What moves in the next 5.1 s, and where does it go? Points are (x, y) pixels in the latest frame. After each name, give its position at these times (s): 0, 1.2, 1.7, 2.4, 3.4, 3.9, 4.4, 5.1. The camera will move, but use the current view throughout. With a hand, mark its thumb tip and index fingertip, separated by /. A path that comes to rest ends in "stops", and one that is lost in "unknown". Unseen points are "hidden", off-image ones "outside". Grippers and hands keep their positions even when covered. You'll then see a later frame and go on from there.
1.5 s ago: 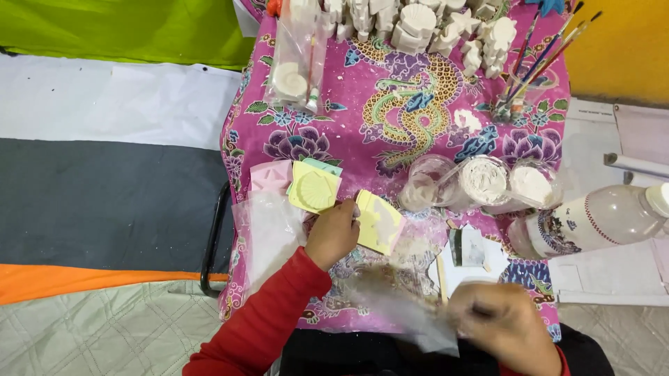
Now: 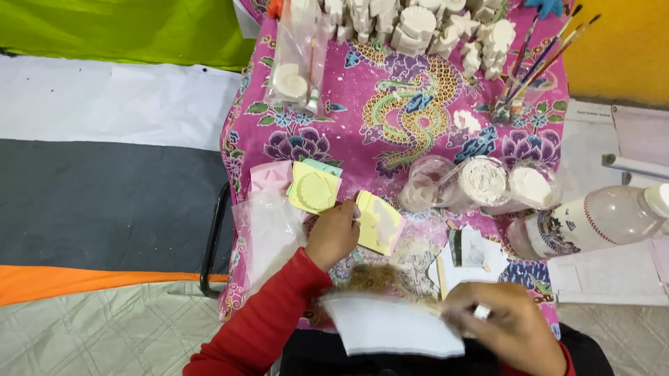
white paper card: (395, 326) (419, 247) (403, 331) (439, 222) (391, 347) (438, 258) (426, 258) (435, 268)
yellow silicone mold filled with plaster: (379, 222) (365, 219) (378, 223) (379, 224) (380, 224) (378, 225) (372, 216) (374, 221)
right hand: (452, 321)/(444, 316) (465, 265)/(471, 256) (454, 309)/(445, 288) (479, 262)/(485, 249) (443, 338)/(433, 329) (474, 274)/(478, 261) (478, 271)/(480, 262) (481, 285)/(495, 261)

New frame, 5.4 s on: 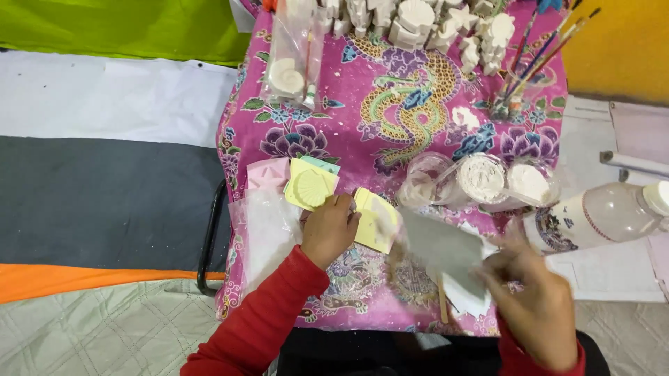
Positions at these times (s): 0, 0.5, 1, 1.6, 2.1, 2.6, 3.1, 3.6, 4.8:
white paper card: (443, 251) (433, 235) (394, 270) (398, 272) (396, 320) (439, 228) (394, 311) (427, 236) (433, 233)
right hand: (480, 281)/(491, 242) (473, 255)/(469, 249) (445, 263)/(437, 259) (451, 263)/(447, 256) (451, 300)/(472, 288) (477, 241)/(462, 223) (464, 312)/(442, 284) (465, 257)/(452, 230) (471, 253)/(455, 226)

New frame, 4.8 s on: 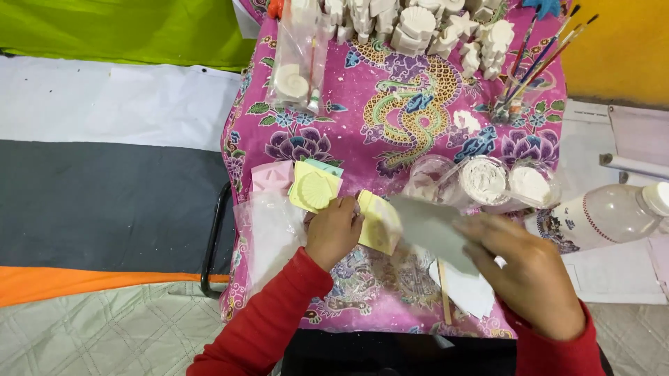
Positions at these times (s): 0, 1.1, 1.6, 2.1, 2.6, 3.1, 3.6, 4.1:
white paper card: (434, 232) (424, 228) (421, 255) (444, 236) (421, 254) (418, 267) (447, 231) (417, 267)
yellow silicone mold filled with plaster: (378, 221) (365, 213) (374, 205) (378, 221) (374, 208) (376, 209) (377, 220) (374, 210)
left hand: (359, 218)/(353, 212) (358, 213)/(351, 210) (357, 223)/(355, 204) (358, 230)/(353, 197) stops
right hand: (471, 252)/(456, 225) (476, 242)/(466, 220) (474, 272)/(468, 240) (480, 258)/(472, 224) (473, 266)/(460, 237) (472, 287)/(465, 252) (482, 251)/(477, 227) (468, 276)/(461, 243)

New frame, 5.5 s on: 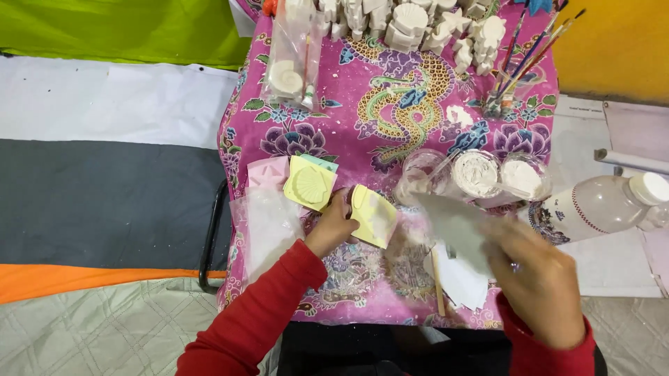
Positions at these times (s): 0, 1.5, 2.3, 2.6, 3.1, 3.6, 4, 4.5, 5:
white paper card: (455, 230) (416, 290) stops
yellow silicone mold filled with plaster: (373, 216) (368, 221) (376, 229) (373, 228) (377, 225) (383, 228) stops
left hand: (355, 226)/(347, 190) (351, 231)/(333, 197) (360, 200)/(362, 194) (361, 197)/(368, 191) (363, 202)/(369, 191) (359, 228)/(357, 208) stops
right hand: (492, 253)/(483, 225) (398, 229)/(403, 223) (403, 260)/(406, 254) (381, 269)/(371, 254) (395, 257)/(394, 239) (410, 225)/(405, 214) (412, 217)/(410, 206) (415, 221)/(413, 211) (417, 220)/(415, 210)

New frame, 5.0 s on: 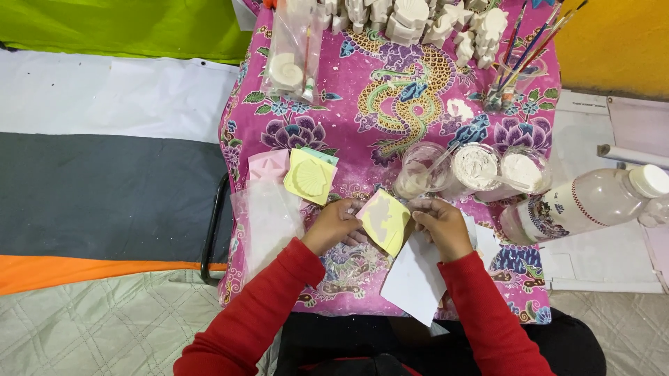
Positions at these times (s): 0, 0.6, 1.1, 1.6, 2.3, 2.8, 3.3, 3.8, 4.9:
white paper card: (414, 281) (416, 279) (453, 256) (415, 267) (398, 336) (419, 250) (433, 215) (414, 249) (405, 283)
right hand: (417, 214)/(415, 204) (429, 256)/(429, 229) (487, 280)/(479, 250) (464, 282)/(457, 264) (435, 319)/(435, 314) (437, 274)/(438, 265) (462, 233)/(474, 235) (459, 258)/(457, 250) (445, 271)/(452, 272)

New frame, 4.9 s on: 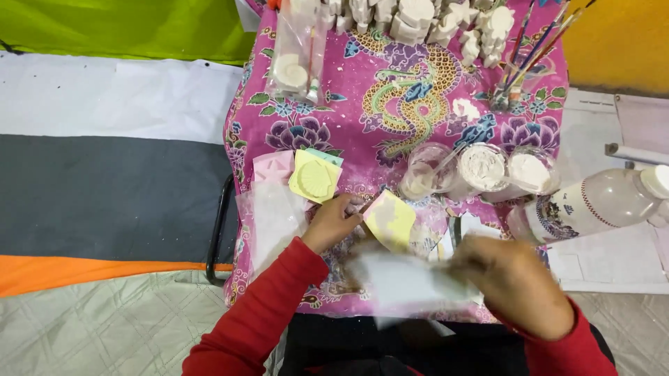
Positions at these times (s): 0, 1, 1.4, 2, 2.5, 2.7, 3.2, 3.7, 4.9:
white paper card: (410, 284) (437, 285) (424, 283) (424, 283) (424, 283) (424, 283) (424, 283) (430, 273) (451, 262)
right hand: (451, 272)/(458, 272) (459, 255)/(456, 252) (424, 229)/(423, 222) (418, 224)/(429, 219) (422, 219)/(433, 216) (422, 218)/(435, 217) (419, 220)/(434, 216) (453, 230)/(460, 221) (474, 285)/(467, 261)

